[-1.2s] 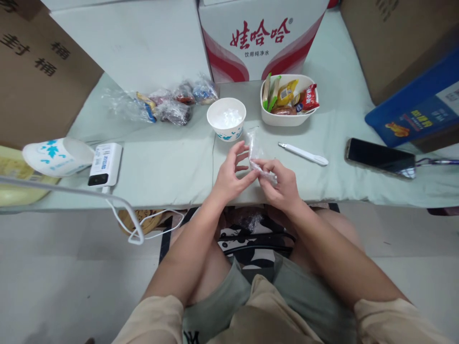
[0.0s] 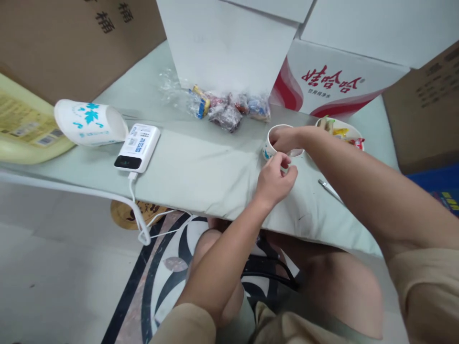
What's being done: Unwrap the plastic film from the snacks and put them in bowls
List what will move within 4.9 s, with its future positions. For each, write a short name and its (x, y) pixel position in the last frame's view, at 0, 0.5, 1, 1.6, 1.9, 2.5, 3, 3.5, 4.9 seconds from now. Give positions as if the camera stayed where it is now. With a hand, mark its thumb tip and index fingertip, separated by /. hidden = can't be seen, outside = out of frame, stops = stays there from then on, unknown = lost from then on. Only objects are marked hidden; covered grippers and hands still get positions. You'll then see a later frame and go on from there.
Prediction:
dark brown snack packet: (225, 117) (225, 117) (221, 116) (301, 179) (296, 187) (311, 195) (310, 203) (313, 203) (298, 174)
clear plastic film sheet: hidden hidden hidden hidden hidden hidden (319, 234) (319, 215) (307, 178)
left hand: (292, 166)/(288, 166) (278, 168)/(275, 172) (282, 182)/(274, 185) (279, 163)/(286, 176) (298, 167)/(296, 173) (321, 199)/(310, 181) (326, 196)/(312, 183) (327, 213)/(319, 194) (319, 187)/(288, 163)
right hand: (270, 155)/(273, 149) (281, 130)/(284, 131) (226, 137)/(218, 118) (301, 193)/(304, 181) (298, 213)/(318, 190) (329, 212)/(322, 213) (353, 211)/(351, 197) (323, 216)/(326, 210) (340, 193)/(342, 186)

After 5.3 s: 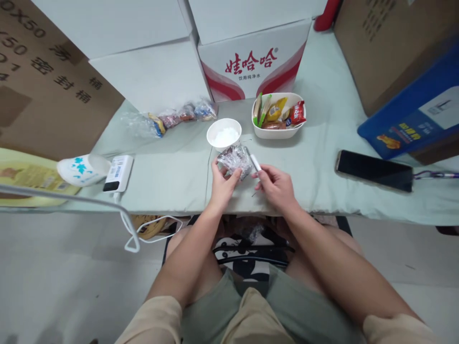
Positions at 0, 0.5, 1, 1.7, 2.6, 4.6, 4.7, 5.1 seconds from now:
dark brown snack packet: (234, 161) (226, 154) (242, 163) (244, 163) (250, 180) (283, 88) stops
clear plastic film sheet: (238, 161) (234, 155) (247, 165) (246, 181) (233, 181) (181, 164) stops
white utility knife: (258, 167) (251, 171) (281, 162) (287, 165) stops
left hand: (242, 168)/(224, 157) (232, 161)/(216, 151) (238, 165)/(228, 155) (243, 171)/(235, 165) (223, 160)/(227, 169) (169, 149)/(168, 159) stops
right hand: (260, 170)/(257, 168) (253, 175)/(254, 175) (275, 172)/(275, 156) (260, 194)/(251, 199) (251, 179)/(253, 172) (284, 98)/(282, 97) (282, 102)/(280, 98) (279, 102)/(276, 102)

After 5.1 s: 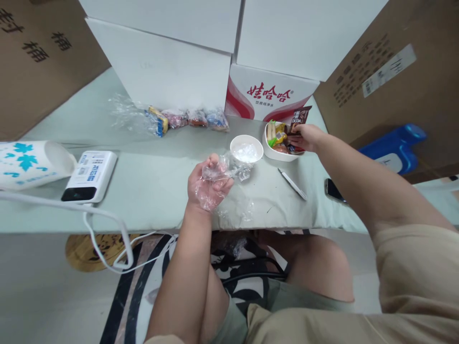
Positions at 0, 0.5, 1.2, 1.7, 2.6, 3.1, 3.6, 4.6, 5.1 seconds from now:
dark brown snack packet: (298, 121) (292, 141) (288, 136) stops
clear plastic film sheet: (222, 179) (226, 179) (227, 182) (228, 184) (229, 186) (229, 185) (228, 188) (268, 199) (268, 205)
left hand: (210, 157)/(211, 168) (214, 159)/(213, 170) (215, 159)/(213, 171) (217, 161)/(214, 172) (217, 162)/(215, 173) (219, 161)/(216, 172) (217, 160)/(214, 172) (237, 171)/(224, 175) (235, 176)/(222, 173)
right hand: (292, 132)/(290, 131) (288, 129)/(293, 131) (285, 137)/(289, 137) unknown

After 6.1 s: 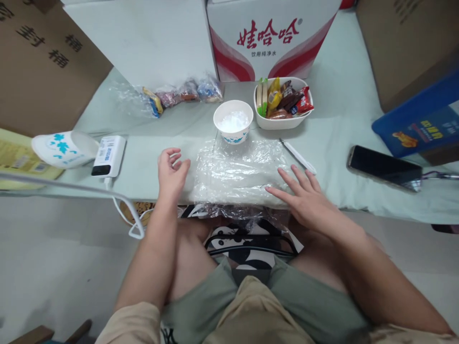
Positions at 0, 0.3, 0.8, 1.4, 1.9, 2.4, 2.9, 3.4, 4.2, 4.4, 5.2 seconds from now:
clear plastic film sheet: (238, 176) (235, 184) (253, 180) (236, 176) (240, 181) (240, 178) (241, 190) (247, 180) (241, 184) (239, 187) (245, 175)
left hand: (188, 161)/(178, 153) (186, 164)/(183, 160) (232, 206)/(237, 191) (194, 156)/(193, 164) (200, 163)/(196, 161) (204, 157)/(203, 149) (228, 159)/(226, 152) (239, 167)/(238, 163) (233, 166)/(232, 164) (230, 172)/(231, 166) (233, 167)/(231, 149)
right hand: (295, 204)/(266, 188) (267, 213)/(256, 211) (289, 167)/(279, 170) (282, 175)/(278, 173) (280, 181)/(283, 165) (281, 188)/(276, 166) (247, 189)/(247, 164) (255, 169)/(255, 159) (264, 179)/(256, 158) (258, 194)/(244, 195) (256, 173)/(258, 174)

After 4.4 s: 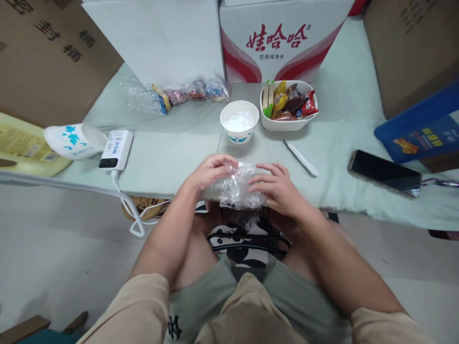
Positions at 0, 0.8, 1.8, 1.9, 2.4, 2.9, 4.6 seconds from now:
clear plastic film sheet: (242, 184) (249, 173) (250, 164) (250, 163) (251, 158) (248, 162) (231, 122)
left hand: (234, 170)/(235, 164) (237, 164)/(235, 148) (237, 169)/(231, 149) (236, 166)/(228, 146) (249, 173)/(240, 144) (244, 156)/(247, 152) (216, 144)/(217, 156)
right hand: (260, 192)/(246, 193) (260, 171)/(261, 173) (262, 170)/(271, 151) (263, 167)/(269, 158) (256, 175)/(264, 177) (251, 164)/(263, 157) (238, 120)/(229, 122)

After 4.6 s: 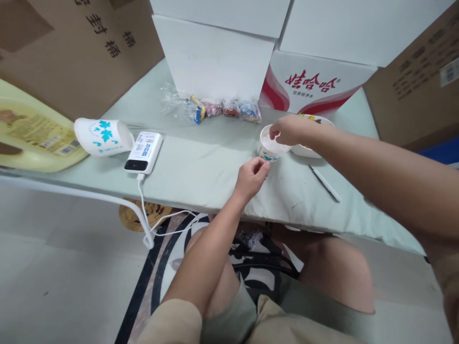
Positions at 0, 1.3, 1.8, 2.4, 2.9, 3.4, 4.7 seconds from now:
white utility knife: (325, 183) (325, 183) (325, 183) (323, 179) (325, 178) (307, 177) (329, 179)
blue snack packet in plastic film: (249, 111) (289, 139) (291, 171) (297, 166) (289, 166) (294, 165) (292, 176)
left hand: (271, 162)/(266, 172) (268, 151)/(273, 165) (293, 174)/(289, 162) (307, 176)/(290, 157) (299, 180)/(282, 158) (303, 178)/(286, 158) (286, 179)/(284, 163)
right hand: (279, 142)/(272, 142) (282, 154)/(290, 123) (306, 192)/(293, 180) (328, 183)/(327, 176) (325, 183)/(315, 182) (311, 184)/(303, 191) (329, 184)/(329, 172)

